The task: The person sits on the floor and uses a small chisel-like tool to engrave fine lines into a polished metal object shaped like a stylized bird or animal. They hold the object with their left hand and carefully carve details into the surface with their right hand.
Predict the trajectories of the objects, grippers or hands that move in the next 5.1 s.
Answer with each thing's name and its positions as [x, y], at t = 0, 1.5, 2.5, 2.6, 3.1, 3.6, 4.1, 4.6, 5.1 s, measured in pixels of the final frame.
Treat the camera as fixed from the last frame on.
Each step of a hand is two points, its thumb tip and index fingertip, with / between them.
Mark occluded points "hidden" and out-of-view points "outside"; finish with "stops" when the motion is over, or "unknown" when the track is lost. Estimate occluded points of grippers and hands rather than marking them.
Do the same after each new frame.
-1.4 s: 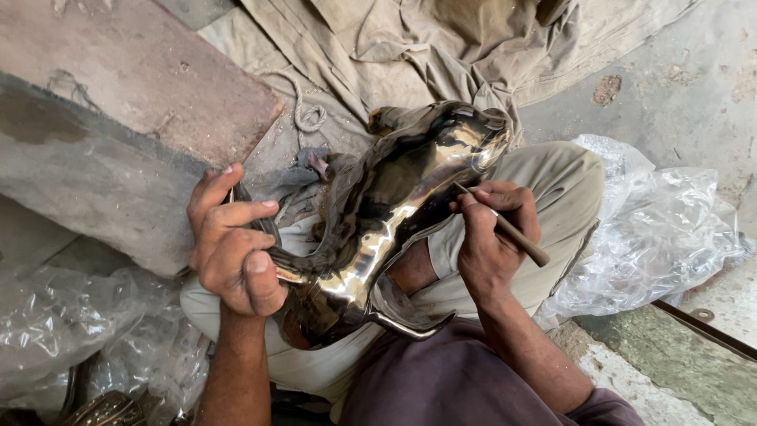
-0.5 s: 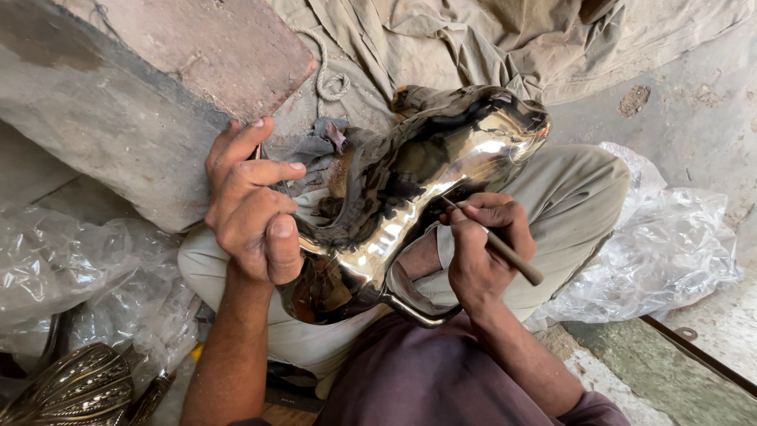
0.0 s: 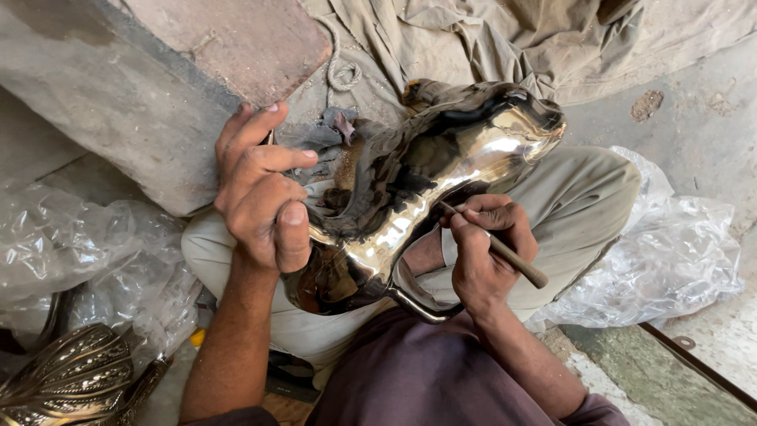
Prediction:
polished brass animal figurine: [414, 193] [337, 205] [331, 214] [330, 219] [342, 217] [350, 217] [416, 202] [453, 183] [453, 167]
wooden-handled engraving tool: [499, 247] [380, 145] [388, 163] [396, 164] [422, 194] [453, 233] [562, 219] [567, 206] [557, 195]
left hand: [291, 200]/[300, 199] [241, 208]/[268, 203] [238, 219]/[274, 207] [240, 220]/[275, 206] [245, 216]/[278, 203] [255, 219]/[283, 204] [273, 210]/[289, 188] [308, 191]/[306, 166] [309, 170]/[306, 150]
right hand: [465, 218]/[472, 220] [353, 190]/[360, 194] [368, 204]/[381, 198] [368, 203]/[383, 196] [387, 223]/[392, 219] [411, 246]/[417, 247] [513, 208]/[525, 203] [542, 172]/[555, 178] [545, 156]/[552, 164]

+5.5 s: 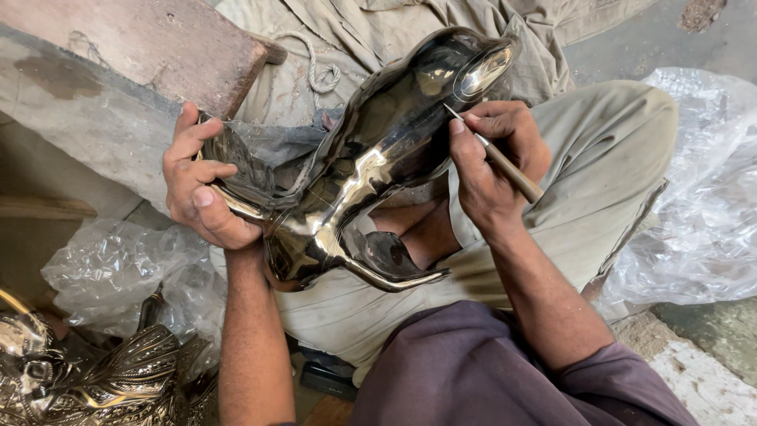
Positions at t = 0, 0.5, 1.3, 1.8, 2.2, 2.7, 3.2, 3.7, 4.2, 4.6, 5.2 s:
polished brass animal figurine: [373, 154] [376, 153] [384, 148] [389, 140] [388, 138] [393, 134] [389, 138] [386, 138] [380, 145] [379, 145] [380, 156]
wooden-handled engraving tool: [497, 156] [502, 158] [505, 183] [501, 191] [541, 128] [547, 136] [545, 133] [535, 146] [515, 168] [498, 180] [532, 181]
left hand: [204, 186]/[232, 174] [203, 184]/[231, 170] [211, 177]/[235, 165] [217, 165]/[239, 154] [213, 159]/[236, 150] [218, 152]/[239, 144] [217, 152]/[237, 142] [212, 158]/[234, 150] [207, 165]/[232, 155] [205, 170]/[229, 159] [211, 173]/[235, 166]
right hand: [460, 123]/[476, 130] [458, 139]/[475, 140] [466, 159]/[481, 165] [466, 170]/[478, 174] [503, 113]/[518, 112] [504, 115]/[521, 117] [505, 109]/[523, 113] [494, 125]/[509, 131] [483, 143]/[496, 147] [466, 161]/[479, 164] [493, 165]/[498, 166]

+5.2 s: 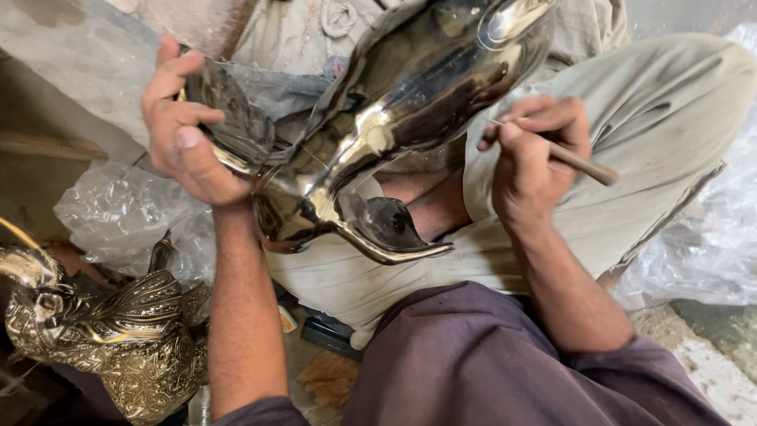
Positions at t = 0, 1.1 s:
polished brass animal figurine: [381, 112] [399, 160]
wooden-handled engraving tool: [556, 151] [490, 254]
left hand: [184, 124]/[218, 116] [210, 124]/[233, 119]
right hand: [511, 129]/[518, 130] [467, 229]/[465, 235]

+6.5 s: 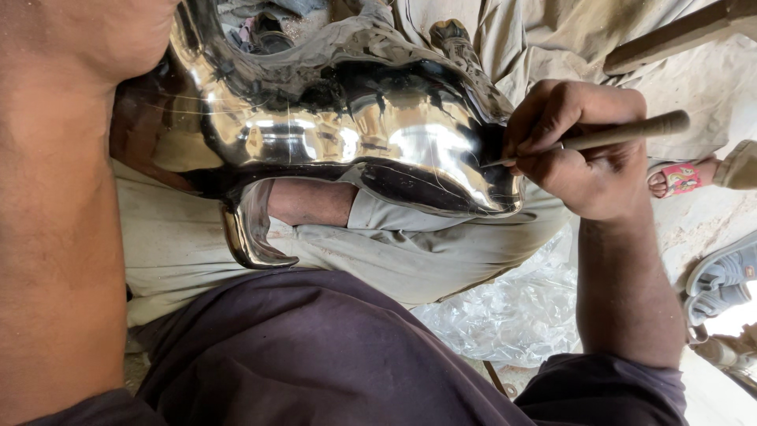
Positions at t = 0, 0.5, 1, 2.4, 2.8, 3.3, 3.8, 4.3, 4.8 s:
polished brass animal figurine: hidden hidden [327, 102] [339, 157] [348, 110] stops
wooden-handled engraving tool: [591, 140] [581, 187] [553, 187] outside outside outside outside outside outside
right hand: [528, 153]/[542, 153] [529, 183]/[538, 185] [570, 179]/[562, 158] outside outside outside outside outside outside

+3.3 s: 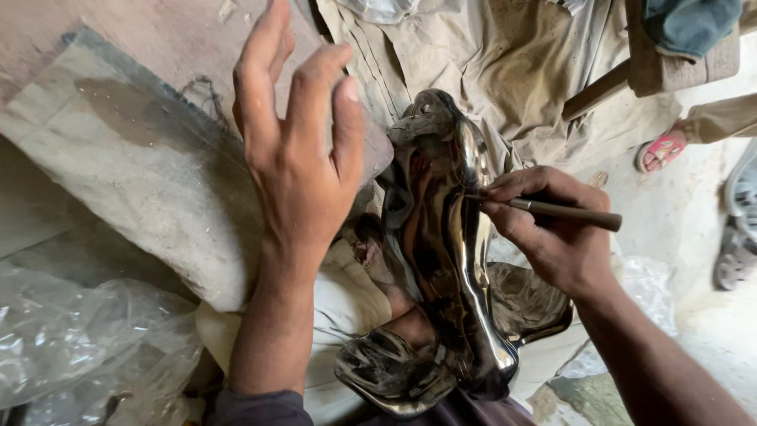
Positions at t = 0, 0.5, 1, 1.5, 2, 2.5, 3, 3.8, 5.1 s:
wooden-handled engraving tool: [546, 209] [544, 199] [549, 197] [554, 195] [544, 234] [546, 237] [533, 253] [493, 274] [515, 233]
left hand: [347, 94]/[343, 66] [360, 80]/[356, 47] [356, 84]/[360, 52] [352, 78]/[357, 53] [352, 89]/[356, 60] [354, 86]/[359, 61] [356, 79]/[355, 53] [349, 91]/[346, 49] [353, 89]/[350, 48]
right hand: [501, 208]/[505, 199] [494, 197]/[501, 195] [505, 191]/[508, 192] [506, 189]/[509, 188] [502, 217]/[516, 212] [503, 218]/[513, 217] [495, 224]/[503, 232] [451, 237]/[464, 238] [481, 196]/[494, 206]

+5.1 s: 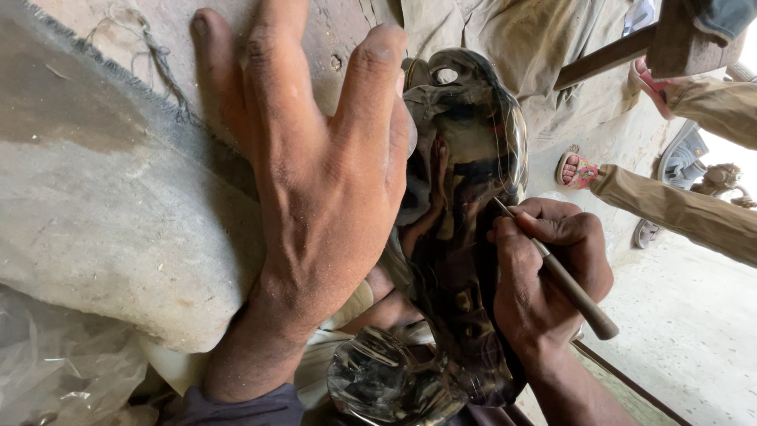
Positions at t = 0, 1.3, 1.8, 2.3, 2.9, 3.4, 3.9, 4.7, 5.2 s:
polished brass animal figurine: [455, 243] [455, 243] [455, 243] [458, 256] [465, 247] [459, 240] [460, 237] [455, 232] [453, 225]
wooden-handled engraving tool: [556, 269] [549, 308] [653, 259] [638, 201] [580, 204] [578, 202] [584, 190] [626, 154] [651, 227]
left hand: [381, 95]/[390, 41] [369, 110]/[383, 34] [331, 192]/[324, 169] [457, 401]/[446, 383] [450, 407]/[441, 374] [445, 397]/[432, 364] [443, 391]/[433, 359] [451, 397]/[430, 370] [449, 377]/[426, 352]
right hand: [515, 221]/[530, 234] [480, 295]/[493, 279] [606, 256]/[608, 256] [589, 204]/[595, 203] [542, 192]/[558, 186] [532, 185]/[555, 184] [530, 186]/[544, 180] [579, 165]/[583, 162] [636, 217]/[642, 217]

